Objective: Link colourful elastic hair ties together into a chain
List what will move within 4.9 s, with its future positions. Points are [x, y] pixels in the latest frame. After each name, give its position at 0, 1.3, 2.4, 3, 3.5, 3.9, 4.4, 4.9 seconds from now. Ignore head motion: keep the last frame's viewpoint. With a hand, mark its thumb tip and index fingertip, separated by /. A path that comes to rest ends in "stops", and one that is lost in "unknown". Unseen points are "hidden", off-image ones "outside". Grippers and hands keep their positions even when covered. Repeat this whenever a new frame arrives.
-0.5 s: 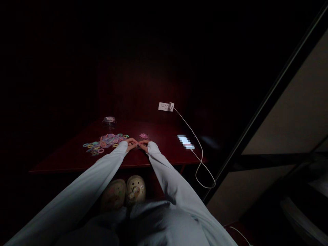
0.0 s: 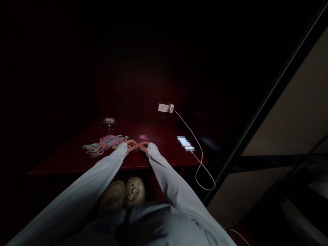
linked pastel hair ties: [138, 146] [139, 147] [138, 147] [139, 146] [138, 149] [143, 145] [147, 141] hidden
left hand: [139, 146]/[136, 147] [140, 148]/[137, 147] [138, 149]/[134, 148] [132, 147]/[130, 146] [137, 147]/[133, 147] [139, 147]/[133, 148] stops

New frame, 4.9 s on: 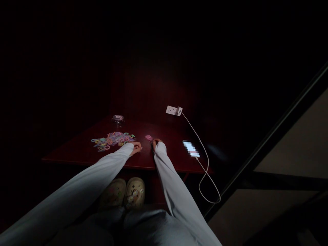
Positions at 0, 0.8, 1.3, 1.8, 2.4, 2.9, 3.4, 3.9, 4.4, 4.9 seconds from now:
pile of colourful hair ties: [113, 140] hidden hidden [118, 137] [116, 138] [118, 138] [124, 138] [128, 138] [112, 139] [112, 139]
right hand: [154, 139]/[152, 139] [151, 141]/[149, 139] [151, 141]/[149, 139] [151, 141]/[149, 140] [150, 141]/[149, 140] [150, 141]/[149, 141] [150, 141]/[148, 141] [149, 140]/[147, 141] [138, 143]/[135, 148] [138, 145]/[137, 147]

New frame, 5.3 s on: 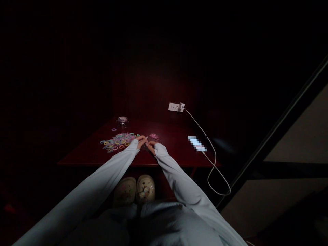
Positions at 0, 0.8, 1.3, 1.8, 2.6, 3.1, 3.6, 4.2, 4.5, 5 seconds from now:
right hand: [145, 143]/[144, 147] [144, 145]/[143, 149] [145, 142]/[144, 147] [147, 140]/[146, 148] [149, 141]/[149, 147] [160, 140]/[159, 144] [150, 143]/[150, 149] [149, 141]/[150, 149] [153, 142]/[153, 148] [151, 143]/[151, 150]

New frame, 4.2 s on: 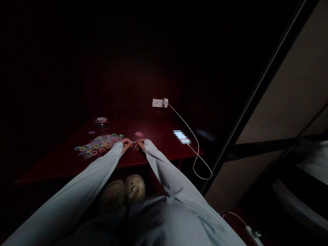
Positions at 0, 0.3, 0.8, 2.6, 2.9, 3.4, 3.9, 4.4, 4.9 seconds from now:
right hand: [135, 141]/[136, 148] [138, 140]/[139, 147] [137, 142]/[137, 149] [143, 139]/[142, 145] [137, 141]/[137, 148] [137, 135]/[135, 148] [133, 139]/[135, 147] stops

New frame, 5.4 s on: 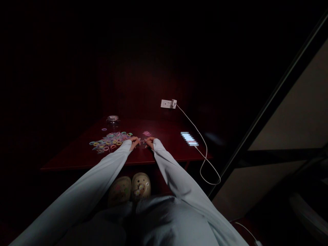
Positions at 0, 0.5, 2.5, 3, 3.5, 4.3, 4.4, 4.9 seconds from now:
linked pink and lilac hair ties: [142, 142] [143, 140] [143, 138] [142, 138] [142, 141] [148, 140] [151, 139] [152, 139]
left hand: [143, 137]/[138, 144] [140, 138]/[137, 141] [132, 138]/[131, 140] [129, 137]/[130, 139] [130, 139]/[131, 140] [136, 141]/[136, 143] stops
right hand: [141, 137]/[143, 143] [142, 137]/[144, 142] [154, 138]/[151, 140] [152, 136]/[150, 138] [151, 139]/[151, 142] [149, 138]/[149, 142] [152, 137]/[152, 140] [153, 135]/[154, 138]

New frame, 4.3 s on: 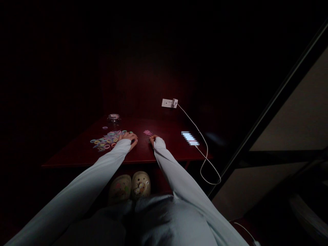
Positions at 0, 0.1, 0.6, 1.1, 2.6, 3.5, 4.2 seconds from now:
left hand: [136, 140]/[137, 142] [136, 140]/[136, 142] [135, 141]/[135, 143] [130, 135]/[130, 138] [113, 128]/[115, 125] [109, 130]/[111, 129] unknown
right hand: [150, 137]/[150, 141] [153, 136]/[152, 139] [154, 135]/[154, 137] [153, 135]/[151, 137] [147, 137]/[148, 133] stops

